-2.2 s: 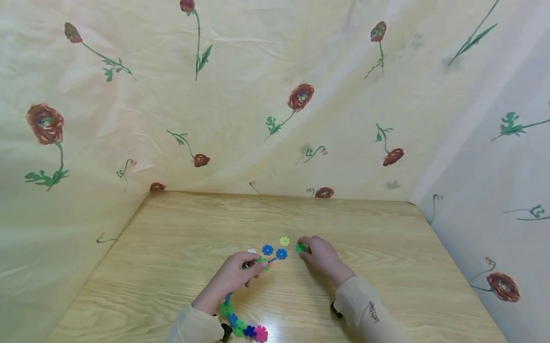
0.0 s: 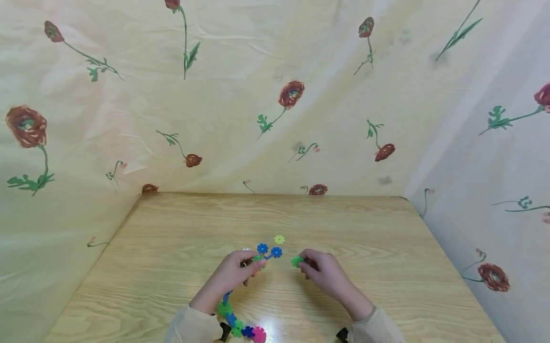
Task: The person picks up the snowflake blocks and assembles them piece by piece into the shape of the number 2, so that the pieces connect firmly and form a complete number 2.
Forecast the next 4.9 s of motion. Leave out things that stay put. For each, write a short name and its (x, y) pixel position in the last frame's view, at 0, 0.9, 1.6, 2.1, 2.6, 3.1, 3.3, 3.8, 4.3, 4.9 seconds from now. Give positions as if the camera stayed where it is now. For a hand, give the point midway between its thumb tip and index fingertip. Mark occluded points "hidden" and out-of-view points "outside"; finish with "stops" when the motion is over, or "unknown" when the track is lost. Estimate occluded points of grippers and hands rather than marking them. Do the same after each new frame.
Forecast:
green snowflake block: (297, 261) (293, 260) (288, 258) (286, 259) (285, 260) stops
right hand: (307, 265) (301, 262) (297, 257) (295, 256) (296, 255) (294, 256) stops

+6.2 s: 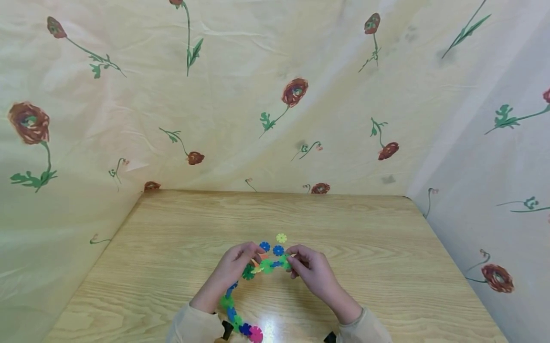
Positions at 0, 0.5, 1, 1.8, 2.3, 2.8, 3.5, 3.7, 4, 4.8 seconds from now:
chain of multicolored snowflake blocks: (234, 287) (232, 287) (227, 297) (228, 305) (230, 310) (232, 312) (244, 253) (247, 249) (247, 247) (241, 240)
green snowflake block: (285, 261) (285, 262) (286, 265) (290, 270) (291, 271) (292, 271) (294, 263) (296, 261) (296, 260) (293, 264)
left hand: (268, 249) (267, 246) (281, 264) (285, 268) (285, 266) (283, 262) (292, 273) (296, 276) (292, 264) (291, 258)
right hand: (295, 258) (295, 257) (296, 262) (292, 271) (291, 273) (293, 272) (300, 265) stops

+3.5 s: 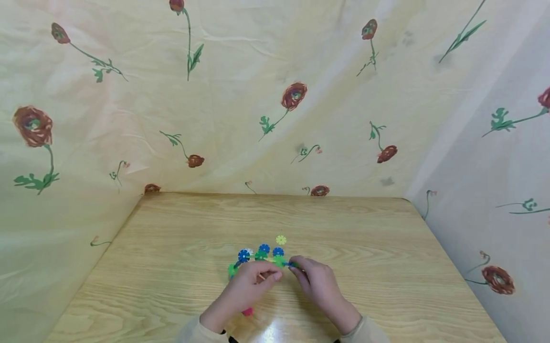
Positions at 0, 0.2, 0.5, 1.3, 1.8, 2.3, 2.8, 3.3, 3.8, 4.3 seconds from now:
chain of multicolored snowflake blocks: (244, 255) (247, 251) (247, 249) (241, 242) (241, 234) (236, 232) (225, 232) stops
green snowflake block: (294, 265) (296, 263) (296, 262) (293, 266) (289, 267) (284, 267) (274, 265) stops
left hand: (291, 275) (296, 277) (292, 266) (290, 260) (291, 265) (286, 264) (276, 261) stops
right hand: (299, 267) (301, 265) (302, 264) (300, 265) (298, 272) (294, 273) (297, 259) (289, 252) (287, 255) (292, 257)

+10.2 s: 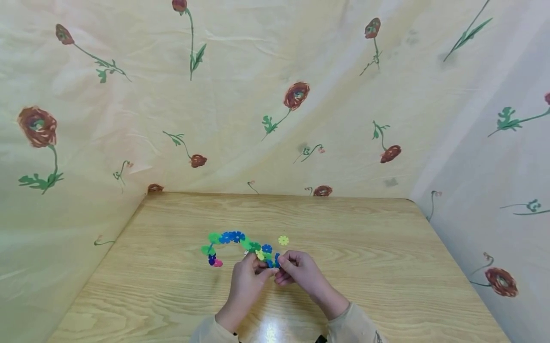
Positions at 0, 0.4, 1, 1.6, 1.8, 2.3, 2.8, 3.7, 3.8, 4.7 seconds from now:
yellow snowflake block: (284, 240) (284, 240) (284, 240) (284, 240) (283, 241) (288, 250) (290, 251) (284, 252) (284, 255) (278, 253)
right hand: (286, 264) (284, 264) (294, 247) (292, 239) (292, 242) (297, 252) (298, 253) (294, 256) (294, 257) (285, 253)

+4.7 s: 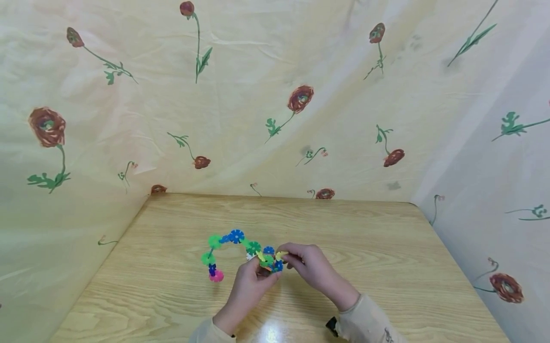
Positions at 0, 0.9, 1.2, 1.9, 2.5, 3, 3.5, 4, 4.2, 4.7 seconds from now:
chain of multicolored snowflake blocks: (236, 236) (236, 236) (235, 236) (234, 232) (232, 232) (220, 231) (214, 227) (220, 226) stops
blue snowflake block: (278, 265) (277, 267) (277, 267) (275, 265) (275, 264) (264, 260) (258, 258) (261, 260) stops
yellow snowflake block: (281, 255) (276, 258) (276, 258) (275, 256) (276, 255) (267, 250) (260, 249) (262, 252) stops
orange snowflake block: hidden hidden hidden hidden hidden (268, 267) (268, 267) (264, 276) (262, 280) (271, 270)
left hand: (287, 270) (288, 269) (288, 269) (287, 267) (285, 267) (275, 263) (268, 259) (271, 262) stops
right hand: (288, 255) (284, 254) (284, 253) (286, 252) (284, 253) (285, 249) (273, 271) (273, 278) (273, 278) (283, 275)

